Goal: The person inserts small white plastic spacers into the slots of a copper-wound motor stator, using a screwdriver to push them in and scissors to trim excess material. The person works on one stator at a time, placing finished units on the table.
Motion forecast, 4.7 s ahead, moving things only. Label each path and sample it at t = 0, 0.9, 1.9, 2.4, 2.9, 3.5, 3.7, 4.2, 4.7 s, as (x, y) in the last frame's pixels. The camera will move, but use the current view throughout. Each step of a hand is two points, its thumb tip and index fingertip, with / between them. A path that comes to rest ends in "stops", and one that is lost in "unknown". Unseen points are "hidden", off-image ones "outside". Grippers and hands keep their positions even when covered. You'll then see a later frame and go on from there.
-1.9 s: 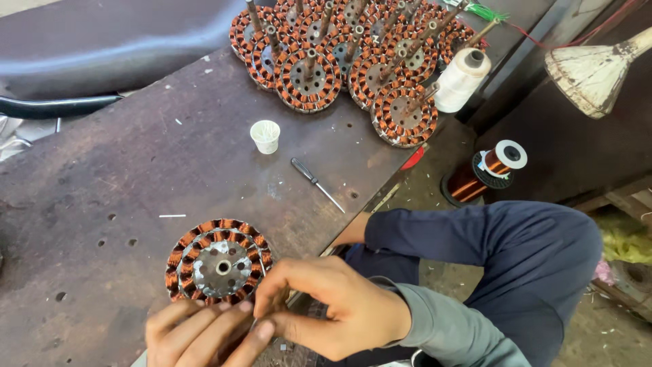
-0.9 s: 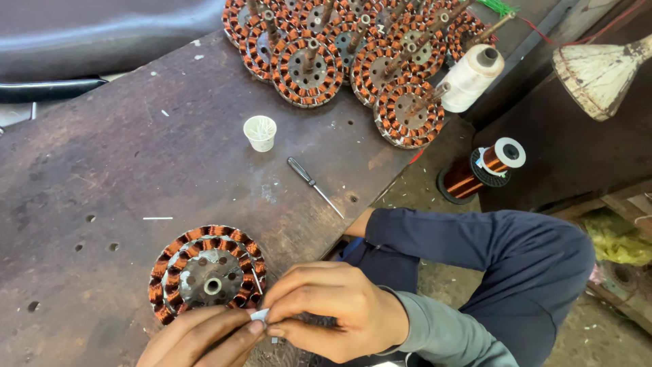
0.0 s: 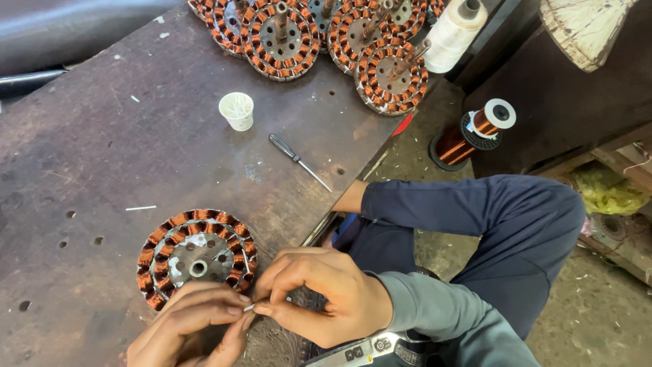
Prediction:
small white plastic spacer: (249, 307) (246, 309) (247, 304) (247, 316) (266, 304) (269, 303) (269, 308) (272, 310) (270, 304)
left hand: (251, 312)/(232, 303) (243, 316)/(234, 303) (238, 321)/(238, 307) (247, 332)/(240, 318) (245, 328)/(231, 313) (256, 333)/(233, 312) (257, 331)/(232, 311) (258, 342)/(240, 331) (256, 327)/(226, 308)
right hand: (268, 311)/(277, 297) (260, 313)/(253, 295) (264, 317)/(256, 296) (260, 321)/(257, 305) (279, 309)/(274, 283) (285, 302)/(283, 283) (282, 308)/(283, 281) (292, 302)/(293, 282) (292, 296)/(290, 282)

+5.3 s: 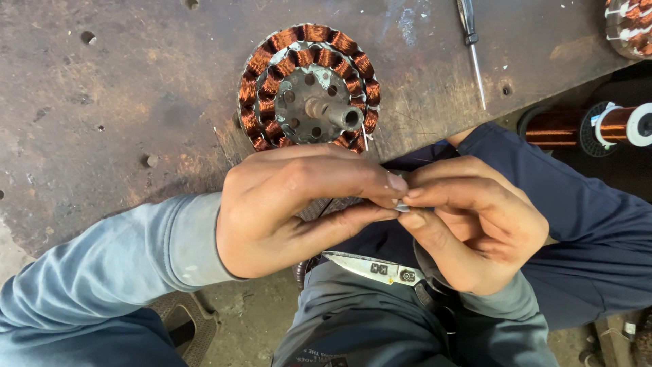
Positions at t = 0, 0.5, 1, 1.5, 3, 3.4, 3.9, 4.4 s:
small white plastic spacer: (401, 207) (395, 215) (469, 181) (418, 147) (362, 135) (362, 138) (355, 126) (352, 130)
left hand: (379, 220)/(373, 174) (373, 245)/(378, 216) (360, 195)/(386, 176) (350, 187)/(381, 158) (348, 171)/(367, 150) (357, 208)/(382, 199) (357, 233)/(382, 219) (351, 237)/(375, 215)
right hand: (408, 207)/(420, 189) (408, 206)/(421, 191) (470, 183)/(496, 172) (425, 153)/(440, 144) (365, 150)/(375, 125) (351, 153)/(364, 122) (362, 136)/(366, 120) (364, 144)/(362, 120)

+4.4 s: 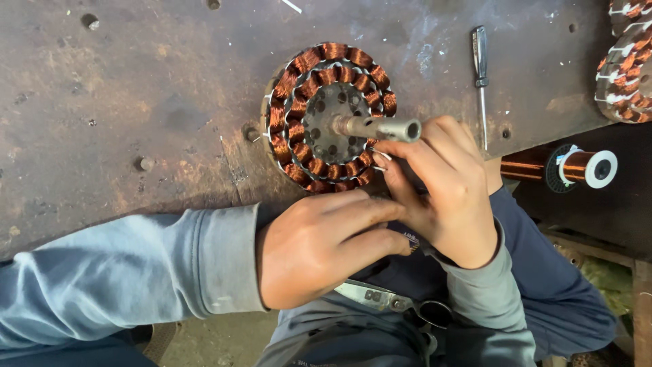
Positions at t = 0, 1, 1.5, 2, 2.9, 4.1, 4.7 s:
copper-wound motor stator: (329, 118) (332, 98) (342, 102) (332, 102) (334, 103) (341, 87) (316, 102)
left hand: (370, 260)/(399, 241) (366, 167)/(385, 140) (352, 189)/(404, 119) (343, 188)/(395, 113) (354, 181)/(401, 105) (364, 126)/(367, 113) (348, 133)/(361, 111)
right hand: (384, 166)/(388, 143) (422, 166)/(428, 153) (393, 158)/(426, 135) (384, 155)/(400, 123) (390, 157)/(394, 126) (365, 144)/(381, 116) (365, 156)/(366, 126)

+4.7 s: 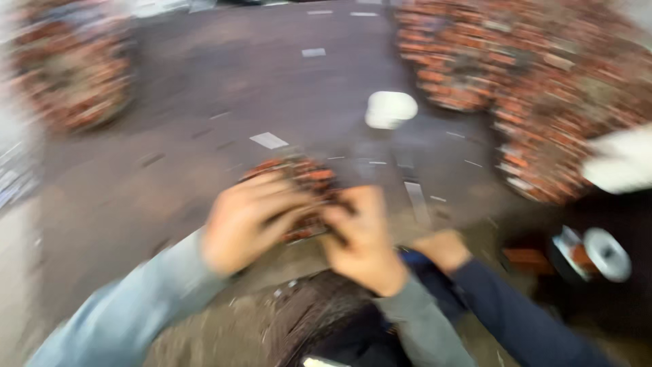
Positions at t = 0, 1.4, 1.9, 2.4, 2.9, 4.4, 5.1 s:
copper-wound motor stator: (290, 197) (288, 202) (294, 199) (295, 201) (291, 199) (264, 208) (268, 205)
black-handled screwdriver: (411, 183) (411, 183) (411, 183) (411, 183) (411, 183) (415, 187) (380, 274)
left hand: (304, 215)/(310, 200) (295, 214)/(303, 208) (308, 208)/(312, 199) (281, 194)/(282, 182) (248, 174)/(239, 159) (246, 206)/(255, 181) (257, 160)/(265, 144)
right hand: (327, 234)/(320, 211) (327, 240)/(319, 221) (347, 229)/(363, 218) (361, 219)/(368, 220) (382, 205)/(385, 214) (404, 194)/(419, 183) (387, 279)/(392, 271)

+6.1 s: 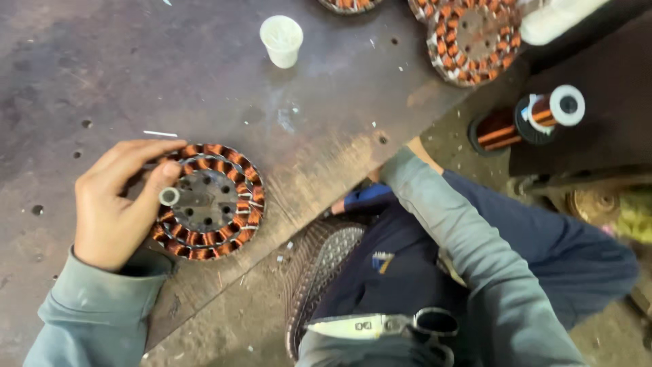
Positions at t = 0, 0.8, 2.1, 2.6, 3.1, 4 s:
copper-wound motor stator: (204, 201) (205, 212) (220, 199) (196, 210) (207, 223) (207, 223)
left hand: (172, 169)/(171, 147) (183, 172)/(184, 147) (210, 174)/(203, 148) (182, 173)/(180, 139) (188, 167)/(195, 146) (186, 162)/(183, 150)
right hand: (354, 132)/(351, 122) (343, 103)/(341, 92) (365, 165)/(365, 149) (356, 161)/(344, 151) (344, 167)/(335, 156) (352, 161)/(345, 148)

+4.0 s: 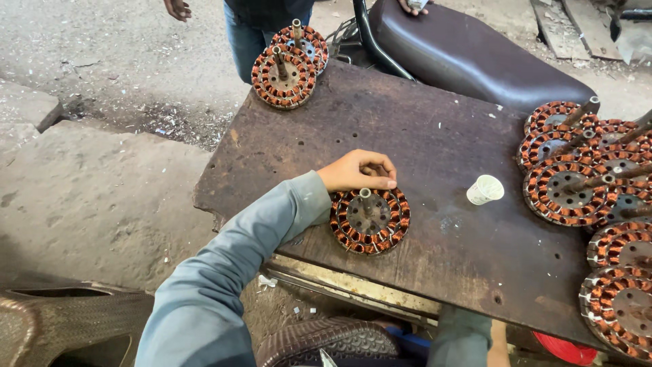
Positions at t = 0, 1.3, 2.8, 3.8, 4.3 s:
right hand: (452, 296)/(454, 284) (451, 295)/(453, 286) (485, 298)/(496, 286) (518, 294)/(533, 289) (530, 309)/(545, 309)

